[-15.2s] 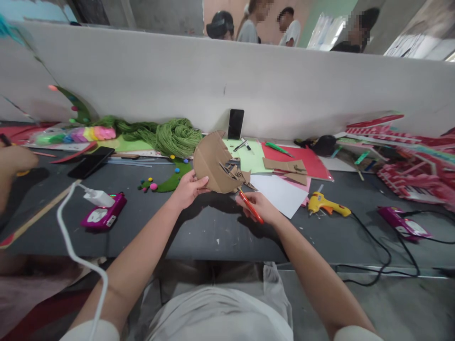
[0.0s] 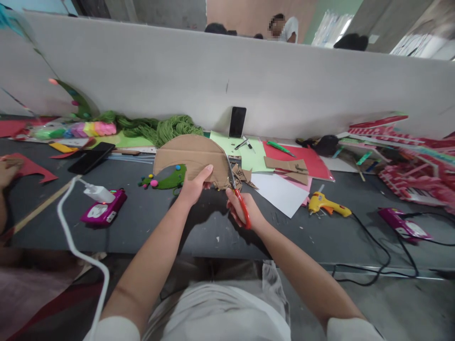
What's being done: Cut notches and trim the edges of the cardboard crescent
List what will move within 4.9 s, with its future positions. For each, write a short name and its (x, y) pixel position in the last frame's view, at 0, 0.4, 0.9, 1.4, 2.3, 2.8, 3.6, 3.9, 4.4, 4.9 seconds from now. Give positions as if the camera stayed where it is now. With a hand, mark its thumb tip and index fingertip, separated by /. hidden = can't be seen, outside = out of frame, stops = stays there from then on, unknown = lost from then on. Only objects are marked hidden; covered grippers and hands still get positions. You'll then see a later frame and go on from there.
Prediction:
brown cardboard crescent: (192, 152) (194, 153) (195, 153) (195, 152) (199, 155) (198, 153) (199, 155) stops
left hand: (213, 166)/(211, 169) (215, 168)/(213, 172) (215, 169)/(214, 172) (215, 169)/(214, 172) (217, 172)/(215, 179) (217, 171)/(215, 179) (216, 173)/(215, 177) (216, 173)/(214, 179) (216, 175)/(214, 180) (216, 177)/(213, 182)

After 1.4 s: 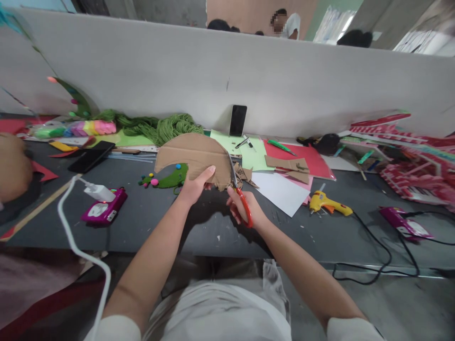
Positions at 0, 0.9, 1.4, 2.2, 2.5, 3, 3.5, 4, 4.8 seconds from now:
brown cardboard crescent: (195, 151) (200, 153) (198, 152) (199, 153) (200, 155) (201, 155) (201, 156) (209, 159) (197, 152)
left hand: (215, 167)/(214, 171) (218, 171)/(215, 178) (217, 170)/(215, 178) (217, 172)/(215, 176) (217, 172)/(215, 178) (216, 174)/(214, 179) (216, 176)/(213, 181) (220, 181)/(218, 185) (211, 170)/(208, 171)
right hand: (228, 186)/(229, 206) (227, 185)/(229, 205) (229, 185)/(231, 205) (229, 185)/(231, 204) (231, 185)/(233, 206) (231, 185)/(234, 206) (230, 186)/(234, 204) (233, 183)/(238, 204) (231, 187)/(230, 205)

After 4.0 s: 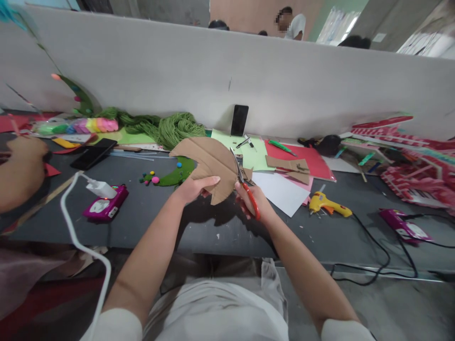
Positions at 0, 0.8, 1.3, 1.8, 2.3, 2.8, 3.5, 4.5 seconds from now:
brown cardboard crescent: (210, 158) (199, 151) (200, 152) (209, 158) (206, 155) (203, 154) (203, 154) (205, 157)
left hand: (220, 180)/(218, 184) (212, 169)/(209, 170) (212, 172)/(209, 176) (218, 179)/(213, 181) (214, 175)/(211, 177) (213, 174)/(209, 176) (213, 176)/(211, 174) (215, 178)/(214, 174)

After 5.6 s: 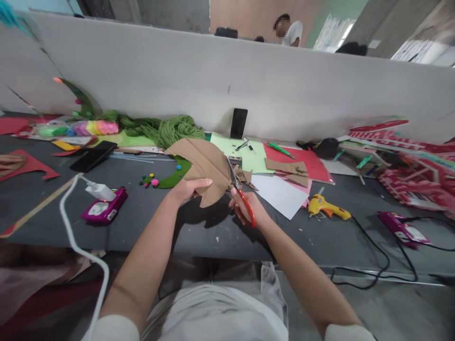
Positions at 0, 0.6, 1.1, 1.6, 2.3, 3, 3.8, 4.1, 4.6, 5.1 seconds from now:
brown cardboard crescent: (204, 160) (208, 163) (206, 160) (198, 155) (196, 152) (197, 153) (197, 154) (199, 155) stops
left hand: (213, 182)/(212, 180) (215, 186)/(214, 180) (213, 181)/(212, 180) (209, 174)/(206, 175) (209, 171)/(205, 175) (212, 172)/(209, 177) (214, 173)/(210, 179) (214, 174)/(210, 179) stops

